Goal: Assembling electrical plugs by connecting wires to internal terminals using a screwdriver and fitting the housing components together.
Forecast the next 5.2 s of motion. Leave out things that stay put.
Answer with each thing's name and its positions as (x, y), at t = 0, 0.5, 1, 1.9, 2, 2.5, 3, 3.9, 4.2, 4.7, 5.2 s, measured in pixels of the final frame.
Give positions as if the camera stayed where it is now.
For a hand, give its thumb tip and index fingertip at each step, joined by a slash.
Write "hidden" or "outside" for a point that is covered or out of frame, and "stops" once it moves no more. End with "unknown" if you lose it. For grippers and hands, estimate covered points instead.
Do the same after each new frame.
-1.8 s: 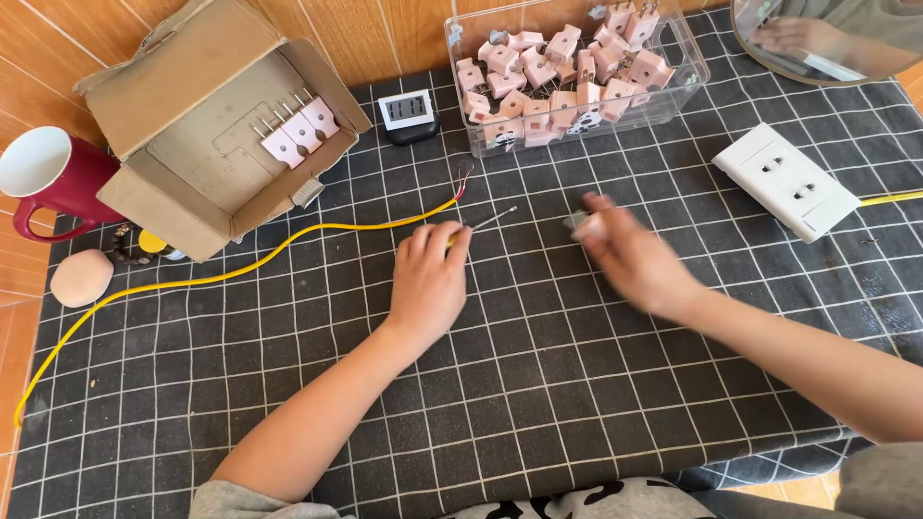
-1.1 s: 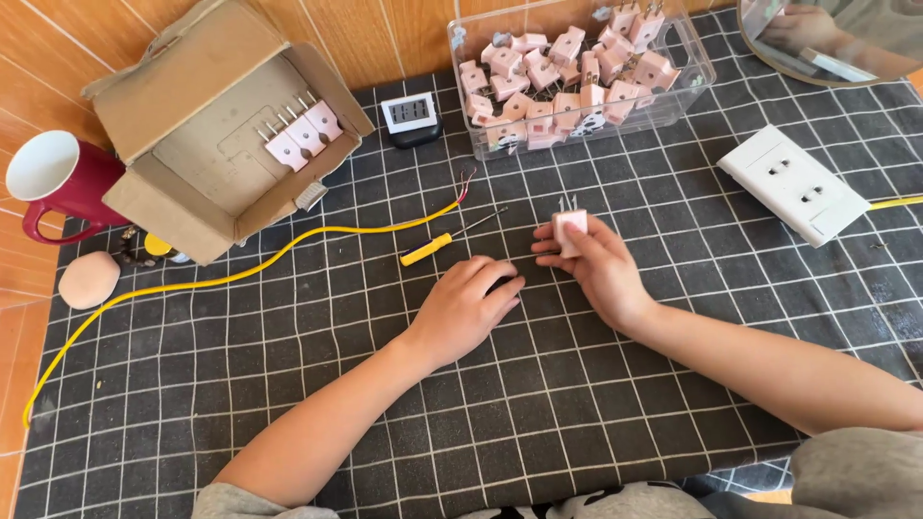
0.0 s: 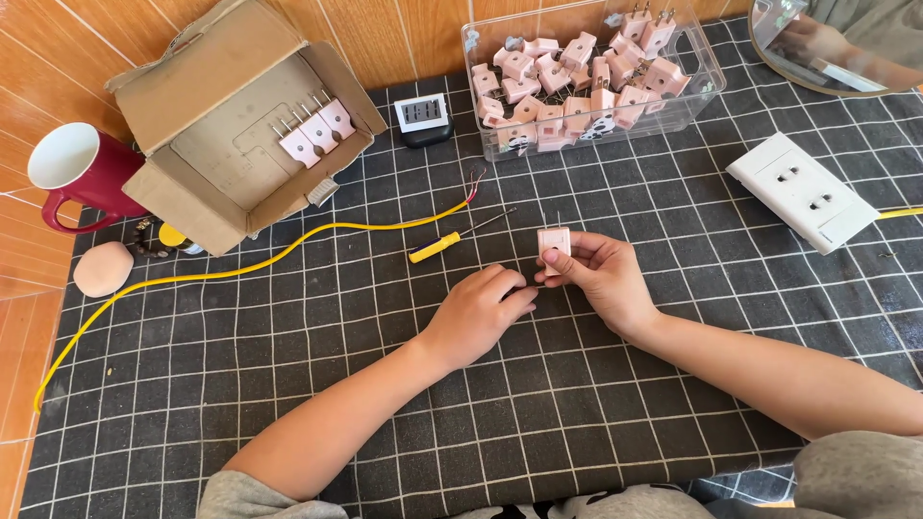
yellow and blue screwdriver: (459, 236) (459, 236) (459, 236) (459, 236) (459, 236) (459, 236) (459, 236) (457, 209) (491, 267) (492, 266) (495, 280)
pink two-pin plug: (554, 247) (541, 247) (522, 271) (505, 256) (513, 265) (535, 289) (526, 275) (552, 243) (551, 243) (550, 244) (544, 251)
left hand: (533, 301)/(527, 295) (529, 284)/(527, 285) (522, 277)/(516, 277) (497, 258)/(473, 211) (504, 266)/(483, 218) (534, 298)/(522, 244) (524, 284)/(510, 231) (448, 227)/(444, 199) (483, 278)/(483, 270) (483, 274)/(477, 276) (493, 298)/(502, 284)
right hand: (545, 252)/(541, 240) (541, 264)/(534, 241) (525, 296)/(514, 267) (526, 311)/(522, 302) (529, 307)/(528, 303) (538, 280)/(533, 283) (532, 304)/(522, 279) (547, 257)/(549, 246) (548, 258)/(550, 247) (547, 259)/(551, 249) (537, 272)/(549, 259)

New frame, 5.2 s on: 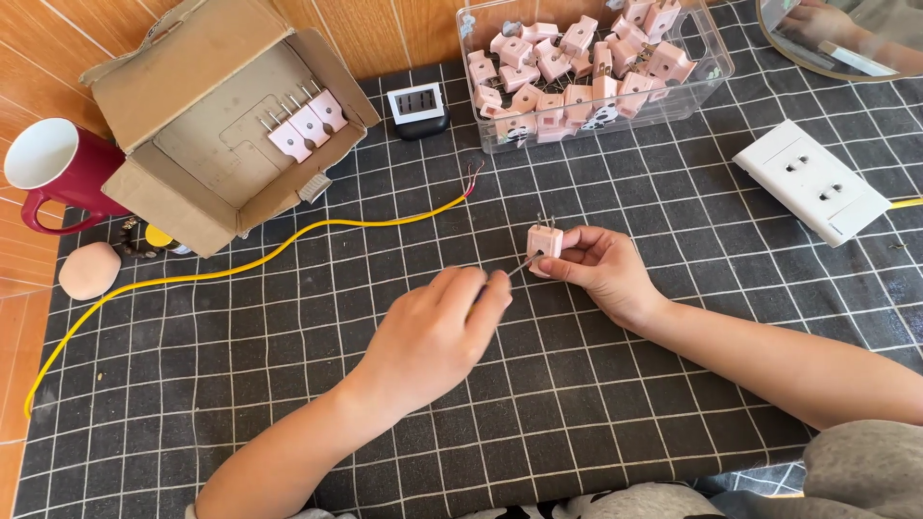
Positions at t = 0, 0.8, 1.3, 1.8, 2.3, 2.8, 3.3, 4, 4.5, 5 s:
left hand: (491, 298)/(501, 283) (487, 291)/(467, 282) (484, 284)/(460, 283) (512, 306)/(510, 293) (501, 292)/(500, 278) (490, 284)/(467, 269) (502, 290)/(498, 274) (509, 288)/(507, 268) (504, 290)/(500, 261) (525, 312)/(538, 297)

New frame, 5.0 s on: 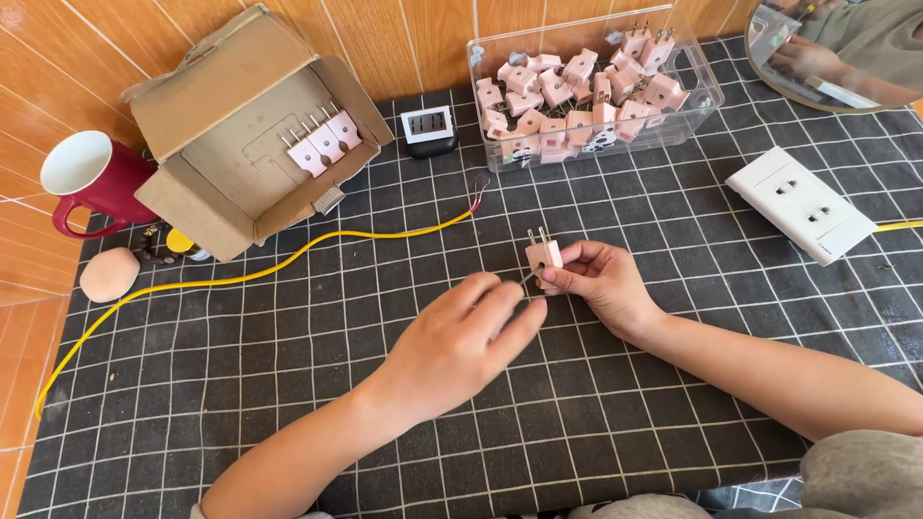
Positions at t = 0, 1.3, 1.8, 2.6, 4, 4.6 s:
yellow and blue screwdriver: (508, 293) (495, 272) (497, 278) (506, 274) (490, 263) (490, 263)
pink two-pin plug: (544, 259) (554, 248) (574, 234) (577, 233) (547, 299) (284, 174)
left hand: (528, 318)/(541, 304) (479, 289)/(497, 274) (484, 289)/(490, 277) (501, 286)/(504, 268) (546, 312)/(551, 282) (276, 169)/(262, 164)
right hand: (541, 274)/(549, 266) (552, 255)/(557, 255) (573, 251)/(577, 240) (575, 262)/(589, 245) (550, 320)/(548, 290) (549, 302)/(541, 292)

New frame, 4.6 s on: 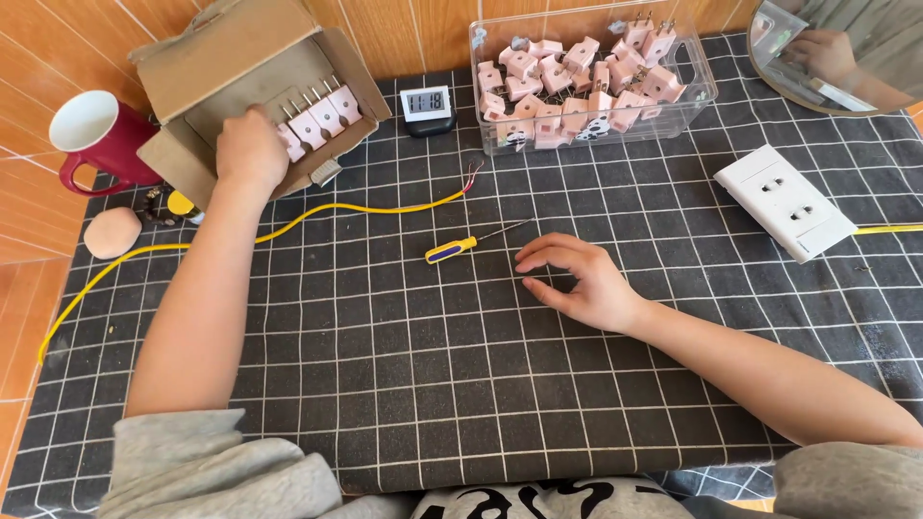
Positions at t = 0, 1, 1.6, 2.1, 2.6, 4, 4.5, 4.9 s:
yellow and blue screwdriver: (475, 241) (475, 241) (478, 237) (480, 234) (460, 216) (482, 242) stops
pink two-pin plug: (492, 105) (509, 88) (551, 177) (547, 223) (553, 218) (552, 221) (557, 215) (560, 213)
left hand: (276, 140)/(263, 133) (497, 93)/(503, 100) (555, 203)/(551, 161) (458, 265)/(485, 235) (457, 222)/(454, 205) (465, 252)/(488, 246) (469, 250)/(486, 232) (467, 241)/(482, 230)
right hand: (526, 279)/(518, 269) (526, 283)/(518, 278) (575, 217)/(536, 214) (558, 221)/(534, 204) (571, 219)/(536, 196) (568, 215)/(535, 201) (557, 226)/(550, 194) (557, 223)/(556, 194)

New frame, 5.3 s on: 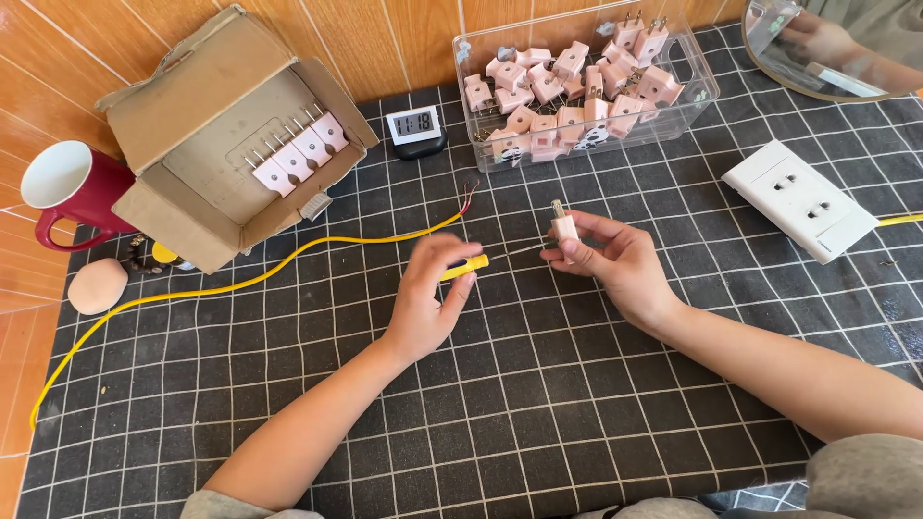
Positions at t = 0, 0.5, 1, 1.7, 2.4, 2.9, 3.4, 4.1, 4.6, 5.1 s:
left hand: (469, 269)/(478, 248) (468, 268)/(476, 253) (466, 265)/(475, 253) (474, 271)/(481, 249) (480, 274)/(478, 251) (476, 274)/(481, 249) (471, 269)/(479, 251) (475, 270)/(481, 246) (465, 263)/(475, 254) (449, 258)/(461, 249)

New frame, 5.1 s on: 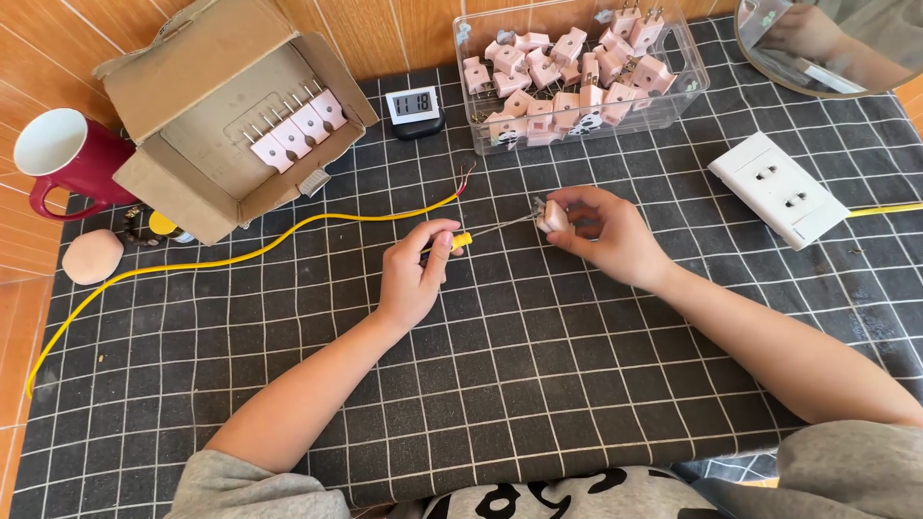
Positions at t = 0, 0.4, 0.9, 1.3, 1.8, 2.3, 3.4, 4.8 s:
yellow and blue screwdriver: (467, 238) (470, 240) (478, 250) (487, 251) (477, 247) (472, 250) (475, 245) (475, 243)
pink two-pin plug: (552, 218) (550, 224) (549, 221) (551, 219) (550, 226) (548, 231) (554, 224) (610, 194)
left hand: (445, 235)/(457, 226) (466, 247)/(468, 232) (466, 257)/(482, 252) (473, 266)/(493, 263) (465, 250)/(478, 233) (458, 242)/(466, 227) (468, 254)/(473, 239) (465, 251)/(469, 239)
right hand: (550, 238)/(550, 199) (564, 224)/(535, 204) (565, 227)/(537, 198) (560, 229)/(547, 194) (556, 241)/(551, 202) (551, 247)/(545, 208) (552, 233)/(554, 204) (610, 191)/(613, 175)

